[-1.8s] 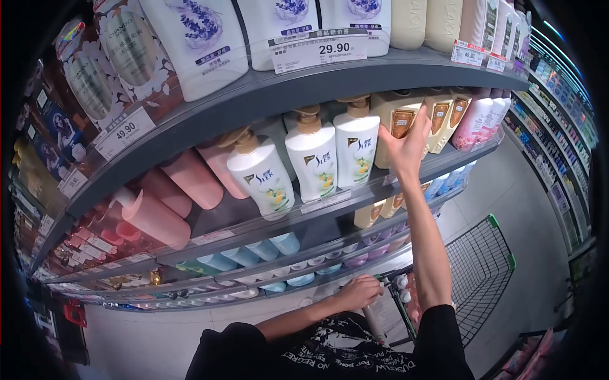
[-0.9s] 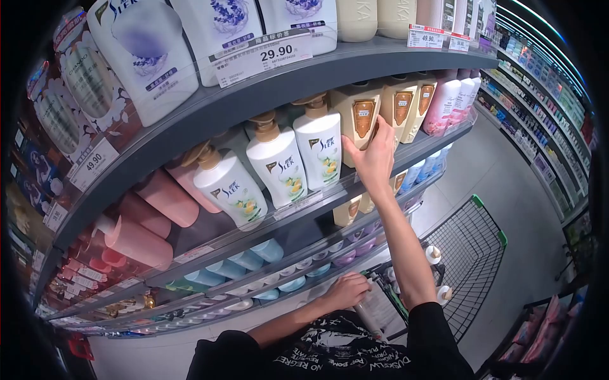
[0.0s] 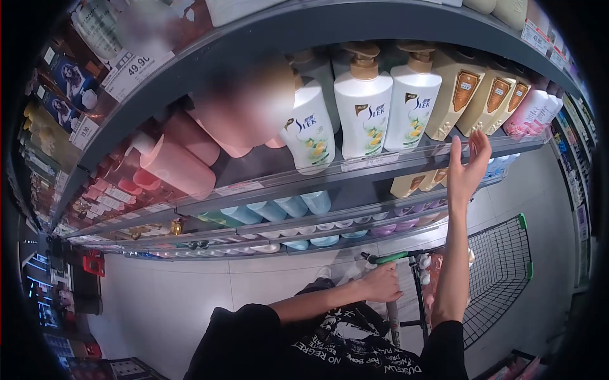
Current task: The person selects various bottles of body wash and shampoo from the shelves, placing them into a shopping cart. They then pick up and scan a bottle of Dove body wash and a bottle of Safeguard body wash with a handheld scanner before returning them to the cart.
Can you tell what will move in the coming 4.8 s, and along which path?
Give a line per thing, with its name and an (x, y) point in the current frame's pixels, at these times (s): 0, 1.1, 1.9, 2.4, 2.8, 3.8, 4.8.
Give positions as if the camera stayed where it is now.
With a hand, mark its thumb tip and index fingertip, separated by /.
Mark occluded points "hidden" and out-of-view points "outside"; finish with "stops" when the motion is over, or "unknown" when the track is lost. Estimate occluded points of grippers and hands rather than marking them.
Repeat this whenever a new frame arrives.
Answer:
shopping cart with green corners: (476, 280) (442, 317) (427, 336) (427, 332) (424, 333) (423, 332) (414, 323)
pink pump bottle with P logo: hidden (416, 305) (416, 305) (416, 305) (416, 305) (410, 302) (415, 339)
white Slek bottle with gold pump: (459, 269) (459, 269) (459, 269) (426, 299) (428, 306) (427, 324) (427, 324)
left hand: (400, 295)/(388, 290) (362, 320)/(353, 318) (332, 338)/(323, 337) (315, 343)/(308, 344) (309, 344)/(303, 345) (308, 343)/(304, 344) (322, 345)/(320, 340)
right hand: (457, 138)/(477, 131) (362, 329)/(363, 333) (342, 354)/(347, 349) (416, 304)/(436, 298) (419, 309)/(434, 307) (400, 300)/(415, 294) (410, 332)/(443, 320)

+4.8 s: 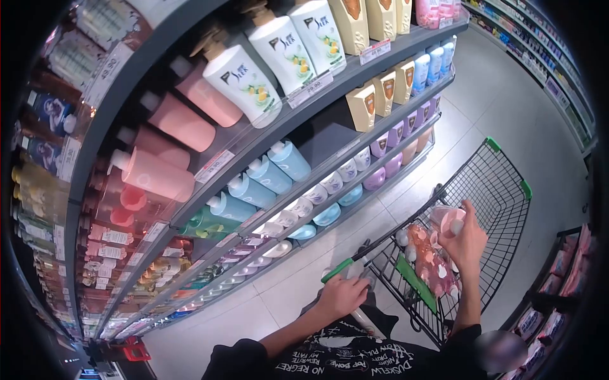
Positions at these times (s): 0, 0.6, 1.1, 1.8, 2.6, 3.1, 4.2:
pink pump bottle with P logo: (449, 223) (278, 243) (163, 160) (200, 109) (209, 111) stops
pink pump bottle with P logo: (439, 238) (439, 238) (439, 238) (439, 238) (439, 238) (437, 230) (439, 219)
left hand: (364, 294)/(360, 289) (326, 256)/(292, 216) (208, 166)/(168, 147) (225, 110)/(191, 108) (282, 199)/(267, 186) (295, 301)/(292, 296) (349, 280)/(340, 281)
right hand: (443, 232)/(467, 201) (284, 240)/(318, 159) (308, 273)/(320, 256) (319, 266)/(323, 258) (461, 218)/(464, 215) (432, 230)/(442, 228) (439, 234)/(457, 217)

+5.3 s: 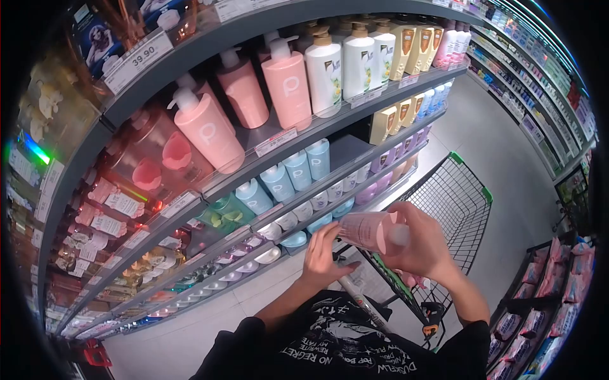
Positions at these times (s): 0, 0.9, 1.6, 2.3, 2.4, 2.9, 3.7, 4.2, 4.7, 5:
shopping cart with green corners: (438, 228) (431, 237) (438, 232) (440, 232) (440, 232) (437, 234) (417, 236) (410, 235) (420, 228) (421, 223)
pink pump bottle with P logo: (371, 233) (260, 122) (254, 94) (251, 96) (252, 95) (254, 107) stops
left hand: (356, 261)/(340, 228) (297, 142)/(243, 117) (280, 102)/(242, 94) (281, 107)/(237, 100) (281, 108)/(236, 99) (297, 146)/(270, 122) (283, 291)/(281, 293) (350, 247)/(349, 242) (351, 252)/(350, 243) (351, 252)/(352, 241)
right hand: (389, 256)/(394, 211) (330, 284)/(340, 258) (333, 283)/(341, 259) (333, 283)/(342, 259) (333, 283)/(340, 259) (332, 283)/(340, 259) (324, 283)/(335, 257) (332, 274)/(338, 262) (427, 246)/(441, 244) (424, 237)/(438, 233)

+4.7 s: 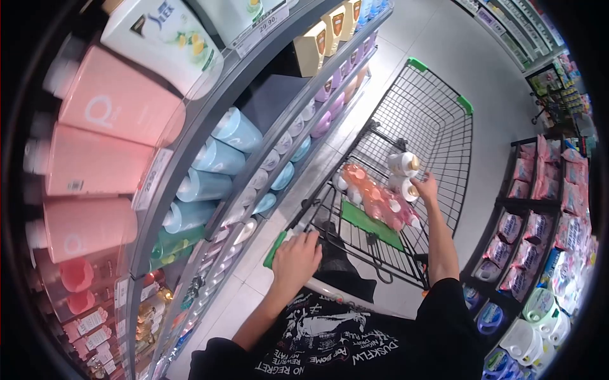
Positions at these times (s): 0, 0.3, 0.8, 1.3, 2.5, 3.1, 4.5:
shopping cart with green corners: (400, 176) (398, 165) (397, 160) (408, 163) (418, 170) stops
white Slek bottle with gold pump: (403, 164) (402, 163) (401, 158) (404, 138) (289, 69) (280, 70) (286, 68)
white Slek bottle with gold pump: (403, 188) (403, 188) (403, 188) (403, 188) (403, 188) (408, 184) (406, 159)
left hand: (319, 247)/(315, 237) (320, 246)/(317, 231) (318, 237)/(317, 225) (335, 225)/(339, 205) (313, 81)/(279, 61) (290, 69)/(278, 59) (369, 185)/(371, 160)
right hand: (410, 181)/(425, 174) (403, 168)/(418, 158) (402, 162)/(416, 148) (414, 156)/(421, 137) (391, 172)/(395, 158) (423, 185)/(434, 168) (416, 179)/(427, 161)

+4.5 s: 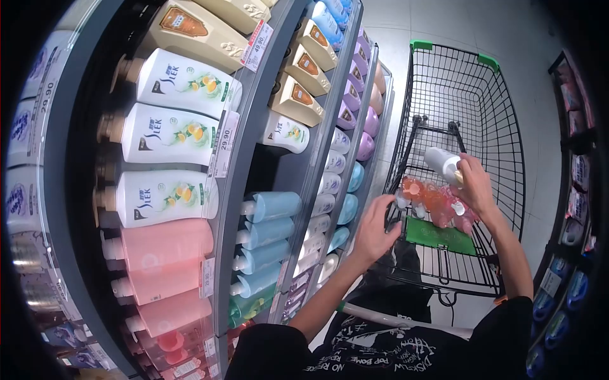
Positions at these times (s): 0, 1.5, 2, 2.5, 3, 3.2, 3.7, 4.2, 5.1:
shopping cart with green corners: (452, 176) (458, 183) (459, 182) (459, 182) (453, 195) (445, 210) (427, 236) (412, 249) (404, 288)
white Slek bottle with gold pump: (444, 164) (278, 165) stops
left hand: (398, 223)/(393, 199) (294, 165)/(257, 165) (285, 157)/(259, 160) (353, 239)/(347, 225) (357, 282)/(357, 267) (350, 295)/(349, 282) (346, 319)/(346, 313) (355, 337)/(356, 327) (350, 367)/(350, 363)
right hand: (458, 188)/(461, 166) (363, 291)/(361, 272) (364, 290)/(360, 272) (360, 288)/(357, 271) (357, 283)/(358, 272) (355, 291)/(353, 278) (394, 308)/(395, 296) (385, 325)/(384, 315) (386, 347)/(388, 337)

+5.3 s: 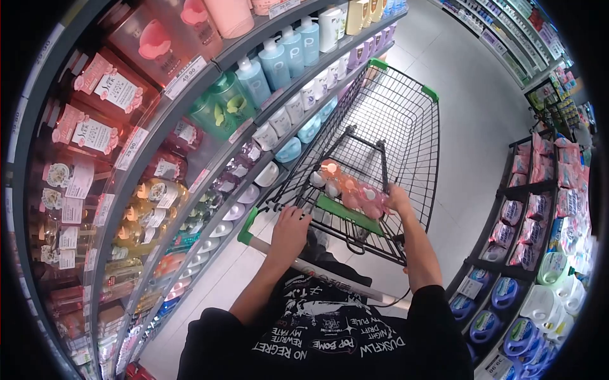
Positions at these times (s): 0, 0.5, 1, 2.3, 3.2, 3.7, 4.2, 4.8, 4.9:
shopping cart with green corners: (371, 161) (354, 179) (339, 190) (345, 191) (345, 191) (345, 191) (338, 185) (295, 180) (295, 180)
translucent rose-red pump bottle: (386, 201) (369, 222) (353, 230) (204, 201) (195, 138) stops
translucent rose-red pump bottle: (369, 196) (369, 196) (369, 196) (369, 196) (369, 196) (359, 230) (359, 228) (306, 212) (259, 207)
left hand: (304, 225)/(307, 220) (279, 248)/(283, 240) (263, 264)/(266, 256) (212, 207)/(194, 192) (202, 139)/(182, 133) (209, 166)/(202, 157) (269, 240)/(271, 229) (291, 225)/(290, 194) (287, 222)/(278, 192)
right hand: (381, 202)/(389, 192) (350, 215)/(352, 203) (334, 222)/(343, 208) (295, 277)/(293, 258) (377, 263)/(384, 248) (367, 238)/(373, 228) (364, 231)/(369, 227) (335, 235)/(322, 201) (296, 239)/(277, 204)

